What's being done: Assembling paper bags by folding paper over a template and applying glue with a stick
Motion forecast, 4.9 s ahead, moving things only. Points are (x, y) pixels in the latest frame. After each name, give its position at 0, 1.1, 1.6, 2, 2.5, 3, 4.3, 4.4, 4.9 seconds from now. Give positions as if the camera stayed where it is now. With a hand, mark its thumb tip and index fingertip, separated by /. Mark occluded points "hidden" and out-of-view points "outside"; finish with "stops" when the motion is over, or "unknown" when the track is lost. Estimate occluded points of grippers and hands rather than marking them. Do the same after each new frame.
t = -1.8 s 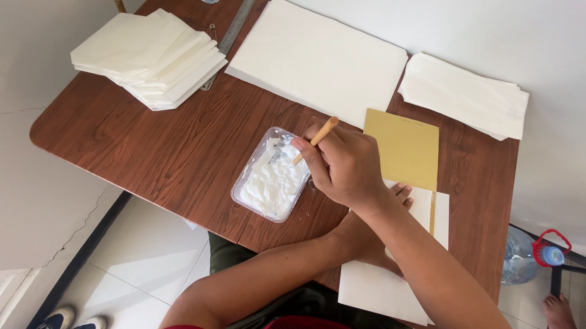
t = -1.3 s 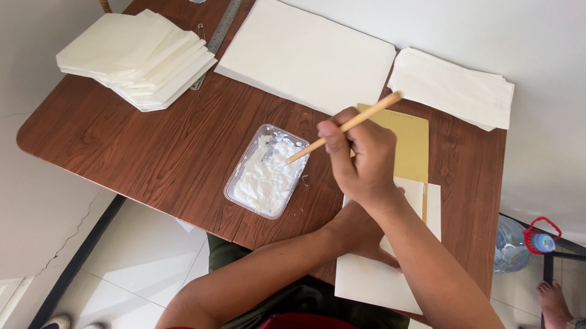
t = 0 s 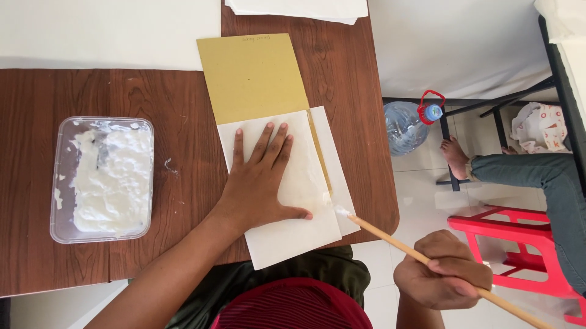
wooden glue brush: (441, 269) (424, 193) (445, 281) (444, 272) (450, 267) (464, 277) (90, 109) (98, 113) (84, 122)
folded white paper sheet: (288, 186) (291, 185) (291, 183) (290, 183) (293, 182) (292, 183) (297, 195) (293, 197) (285, 199)
left hand: (313, 219)/(289, 136) (314, 219)/(291, 135) (314, 213)/(291, 134) (316, 212)/(289, 133) (315, 212)/(291, 132) (314, 212)/(291, 132) (307, 183)/(289, 142) (304, 185)/(286, 140) (299, 183)/(283, 136)
right hand: (466, 283)/(438, 265) (422, 194)/(402, 195) (456, 285)/(426, 271) (455, 279)/(424, 260) (456, 277)/(430, 255) (468, 280)/(443, 264) (69, 96)/(93, 103) (72, 91)/(101, 103) (88, 110)/(104, 108)

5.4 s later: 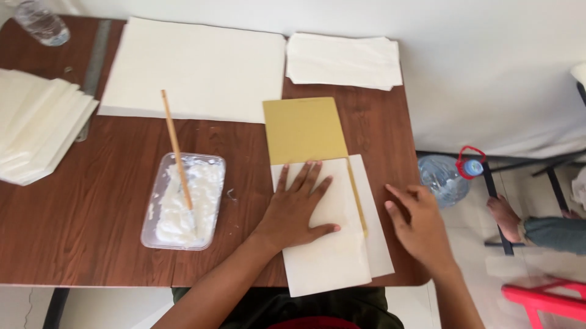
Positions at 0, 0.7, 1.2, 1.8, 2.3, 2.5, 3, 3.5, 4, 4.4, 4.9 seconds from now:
folded white paper sheet: (330, 224) (333, 216) (332, 217) (336, 214) (335, 212) (335, 212) (338, 213) (340, 215) (344, 213) stops
left hand: (340, 228)/(332, 179) (349, 223)/(335, 171) (351, 261)/(334, 187) (355, 251)/(338, 194) (356, 267)/(342, 195) (357, 260)/(337, 191) (359, 268)/(346, 195) (358, 276)/(348, 196) (361, 277)/(349, 197) (363, 281)/(351, 196) (366, 276)/(356, 201)
right hand: (389, 201)/(385, 189) (407, 242)/(405, 234) (377, 277)/(401, 263) (379, 267)/(406, 250) (390, 269)/(392, 252) (388, 270)/(392, 253) (396, 271)/(393, 254) (410, 244)/(402, 222) (388, 210)/(373, 200) stops

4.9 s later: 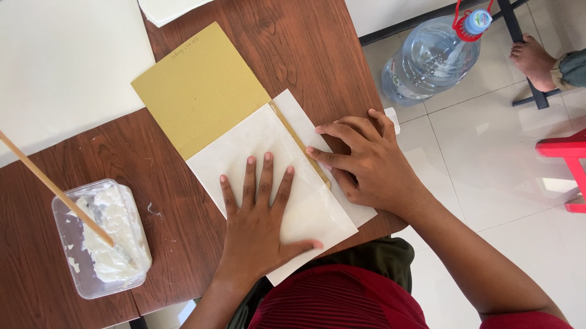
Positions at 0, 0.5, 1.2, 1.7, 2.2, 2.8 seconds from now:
folded white paper sheet: (281, 186) (282, 187) (272, 191) (278, 192) (267, 196) (264, 196)
left hand: (326, 248)/(290, 166) (319, 227)/(284, 165) (309, 217)/(274, 162) stops
right hand: (336, 160)/(311, 156) (325, 167)/(314, 147) (346, 215)/(350, 199) (354, 221)/(358, 231) (359, 214)/(342, 209) (342, 220)/(336, 229)

